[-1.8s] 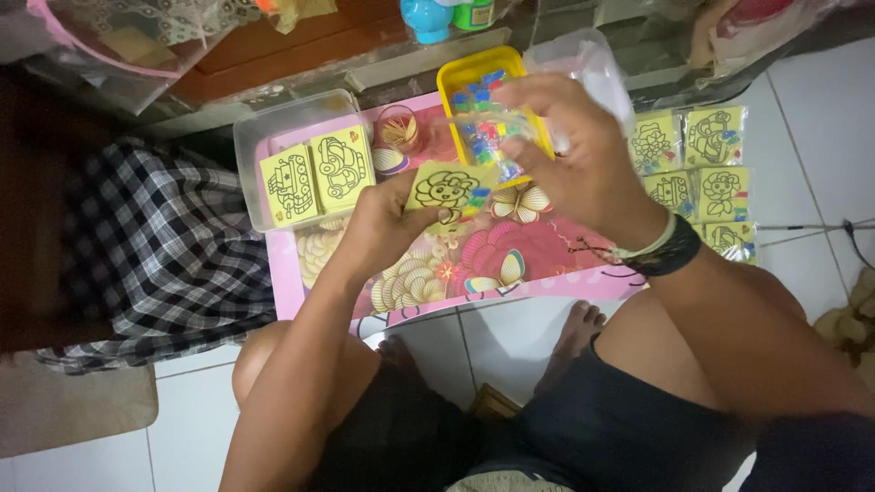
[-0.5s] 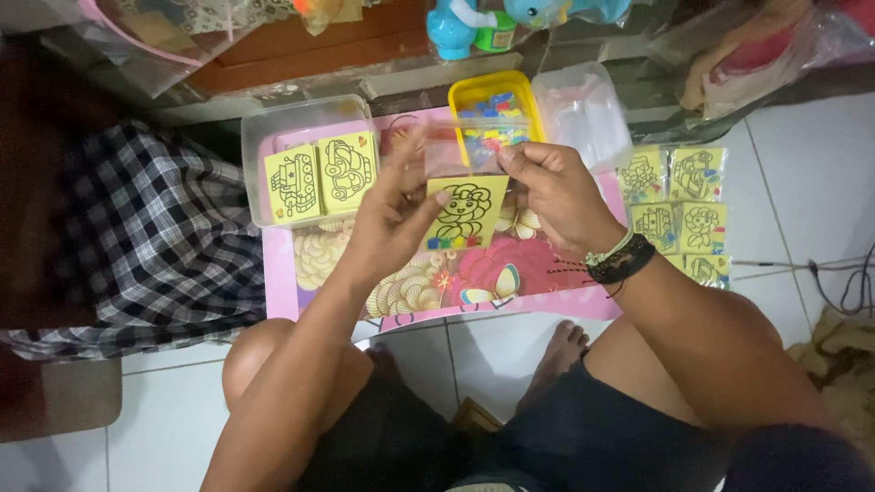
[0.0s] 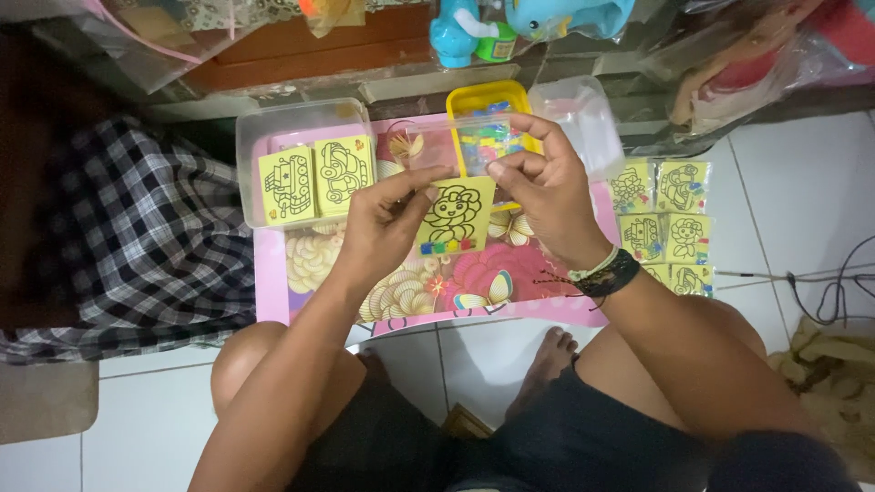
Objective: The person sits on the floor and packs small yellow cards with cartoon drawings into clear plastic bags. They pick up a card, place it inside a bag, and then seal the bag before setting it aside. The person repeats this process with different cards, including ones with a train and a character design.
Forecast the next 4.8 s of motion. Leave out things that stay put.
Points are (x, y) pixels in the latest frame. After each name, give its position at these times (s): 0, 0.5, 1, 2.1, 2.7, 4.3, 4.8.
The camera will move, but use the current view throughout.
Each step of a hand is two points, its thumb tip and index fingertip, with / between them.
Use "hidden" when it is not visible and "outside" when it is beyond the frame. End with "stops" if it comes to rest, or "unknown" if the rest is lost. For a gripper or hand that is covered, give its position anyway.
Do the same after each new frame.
bagged yellow card with flower character: (455, 215) (450, 213) (453, 215) (455, 215) (449, 200) (681, 203) (640, 233)
left hand: (439, 189)/(457, 166) (428, 180)/(438, 154) (437, 199)/(441, 168) (433, 201)/(433, 193) (416, 174)/(422, 174) unknown
right hand: (497, 169)/(513, 122) (490, 181)/(493, 134) (479, 188)/(474, 158) (485, 183)/(487, 186) (484, 185)/(482, 177) (695, 217)/(688, 215) (654, 240)/(654, 245)

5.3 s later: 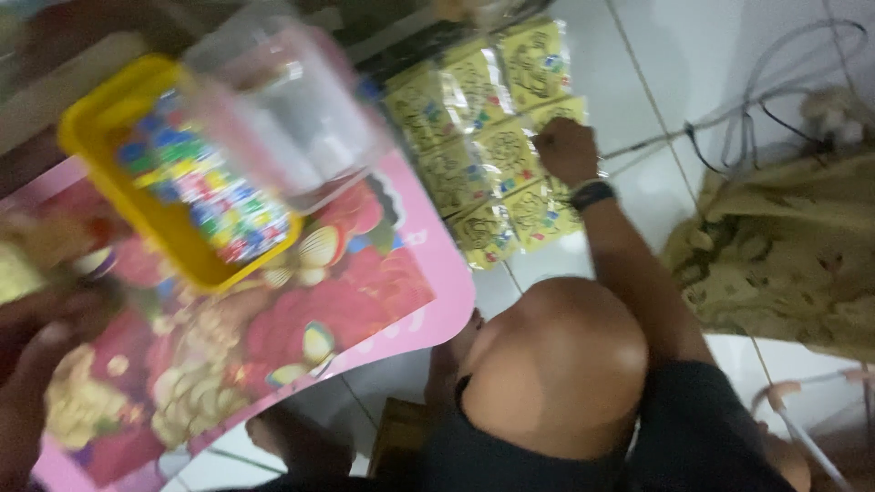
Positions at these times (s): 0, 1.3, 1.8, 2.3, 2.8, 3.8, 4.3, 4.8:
clear plastic bag: hidden (283, 122) (41, 327) outside (105, 473) (103, 487) (121, 480) (35, 422)
left hand: (72, 321)/(100, 300) outside outside (20, 478)/(12, 461) (66, 454)/(49, 448) (89, 459)/(107, 434) (104, 465)/(113, 437) outside/(18, 401)
right hand: (537, 137)/(548, 149) (267, 83)/(286, 90) (94, 342)/(108, 353) outside (109, 469)/(72, 430) (17, 425)/(42, 426) (51, 414)/(60, 395) (132, 448)/(128, 433)

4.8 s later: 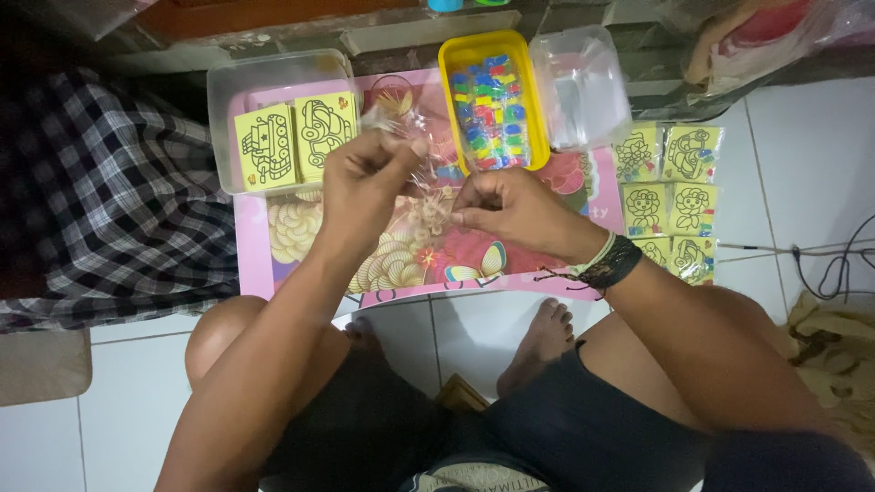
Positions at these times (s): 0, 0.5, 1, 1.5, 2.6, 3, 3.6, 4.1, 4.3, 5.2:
clear plastic bag: (421, 171) (549, 116) (490, 201) (460, 192) (446, 200) (384, 233) (338, 232) (326, 236) (324, 236) (399, 193)
yellow card with tank drawing: (265, 146) (265, 146) (265, 146) (265, 146) (265, 146) (265, 146) (265, 146) (265, 146) (265, 147) (416, 76)
left hand: (422, 148)/(418, 155) (400, 131)/(407, 116) (482, 233)/(482, 192) (461, 191)/(461, 185) (452, 193)/(429, 144) (374, 218)/(375, 210) (311, 244)/(314, 244) (299, 236)/(300, 240) (296, 237)/(297, 242) (371, 182)/(369, 172)
right hand: (455, 216)/(451, 210) (555, 90)/(554, 91) (484, 163)/(477, 158) (490, 163)/(484, 148) (463, 187)/(456, 181) (384, 206)/(381, 201) (288, 164)/(285, 103) (284, 161)/(276, 107) (280, 144)/(279, 123) (449, 76)/(460, 72)

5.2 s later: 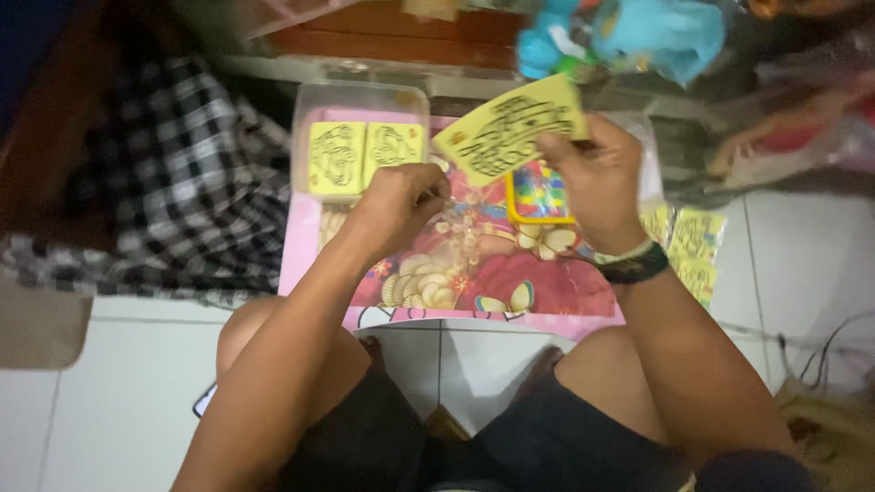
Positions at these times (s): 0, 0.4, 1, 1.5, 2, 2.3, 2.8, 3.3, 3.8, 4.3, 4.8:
clear plastic bag: (462, 225) (496, 220) (483, 223) (470, 218) (474, 211) (476, 214) (469, 226) (480, 200) (482, 214) (459, 185) (454, 178)
yellow card with tank drawing: (511, 130) (537, 129) (529, 149) (486, 187) (474, 210) (473, 219) (465, 235) (478, 207) (476, 224) (452, 198) (449, 189)
left hand: (438, 211)/(440, 202) (491, 194)/(493, 194) (474, 194)/(473, 129) (477, 197)/(476, 136) (478, 200)/(469, 148) (472, 205)/(464, 148) (473, 204)/(465, 147) (484, 225)/(476, 195) (483, 228)/(483, 198) (453, 199)/(450, 174) (453, 200)/(446, 167)
right hand: (538, 136)/(549, 134) (565, 133)/(570, 129) (551, 153)/(560, 159) (513, 179)/(515, 167) (505, 181)/(507, 178) (507, 194)/(507, 192) (492, 211)/(501, 209) (510, 173)/(508, 170) (507, 182)/(507, 179) (549, 144)/(548, 142) (525, 173)/(526, 153)

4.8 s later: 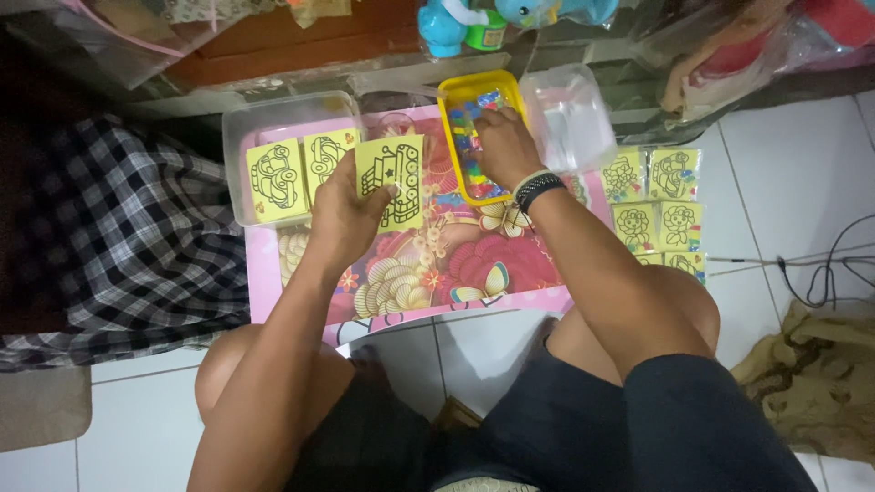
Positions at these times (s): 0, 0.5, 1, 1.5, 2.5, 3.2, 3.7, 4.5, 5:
clear plastic bag: (391, 171) (392, 167) (385, 169) (388, 171) (399, 172) (424, 185) (435, 197) stops
yellow card with tank drawing: (390, 183) (392, 180) (385, 182) (388, 184) (397, 185) (423, 198) (428, 210) stops
strip of colored packets: hidden hidden hidden (493, 109) (523, 115) (478, 132) (457, 180) (448, 199) (445, 198)
left hand: (395, 193)/(380, 161) (396, 194)/(382, 160) (395, 194)/(382, 166) (393, 193)/(380, 168) (397, 188)/(390, 168) (425, 209)/(417, 187) (426, 221)/(422, 188) (435, 223)/(433, 197) (433, 217)/(430, 191)
right hand: (478, 145)/(474, 123) (482, 146)/(484, 136) (486, 148)/(476, 139) (485, 142)/(485, 114) (513, 119)/(508, 85) (479, 129)/(473, 123) (466, 173)/(465, 173) (449, 177)/(455, 172) (447, 181)/(451, 170)

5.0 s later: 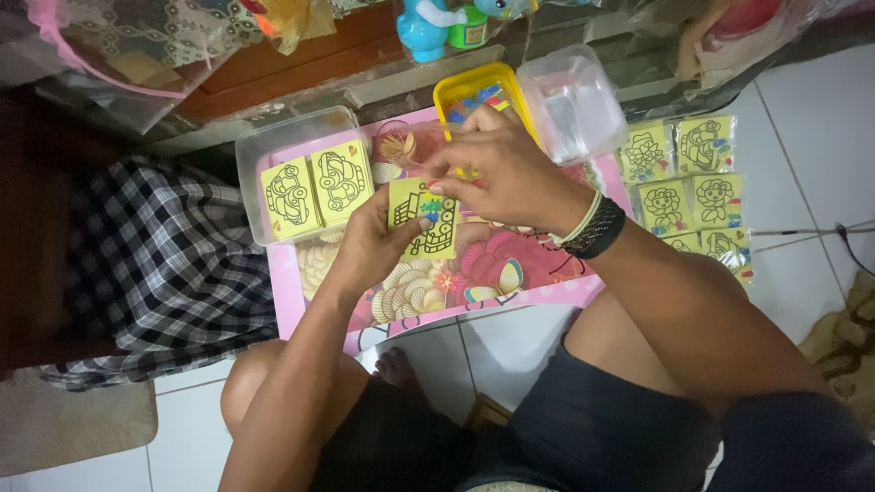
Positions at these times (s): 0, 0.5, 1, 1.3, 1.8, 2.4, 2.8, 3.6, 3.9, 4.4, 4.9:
clear plastic bag: (424, 205) (422, 205) (421, 203) (415, 194) (418, 194) (417, 204) (409, 207) (304, 173) (293, 172) (294, 167) (329, 165)
yellow card with tank drawing: (424, 217) (422, 217) (422, 216) (415, 207) (418, 208) (418, 218) (411, 222) (310, 185) (302, 191) (303, 188) (334, 186)
strip of colored packets: (432, 205) (433, 204) (449, 231) (444, 222) (449, 225) (447, 227) (439, 236) (349, 192) (333, 200) (325, 200) (352, 197)
left hand: (429, 223)/(424, 197) (429, 216)/(425, 189) (421, 217)/(420, 198) (413, 203)/(414, 193) (413, 209)/(409, 200) (401, 189)/(403, 176) (385, 182)/(400, 176) (304, 165)/(298, 172) (301, 170)/(293, 171) (297, 170)/(291, 162) (327, 171)/(322, 165)
right hand: (432, 188)/(435, 177) (434, 178)/(430, 179) (430, 173)/(432, 169) (461, 117)/(451, 83) (450, 137)/(450, 138) (433, 178)/(430, 173) (432, 174)/(427, 172) (440, 152)/(434, 146) (406, 136)/(406, 136) (397, 131)/(405, 134) (430, 123)/(430, 119)

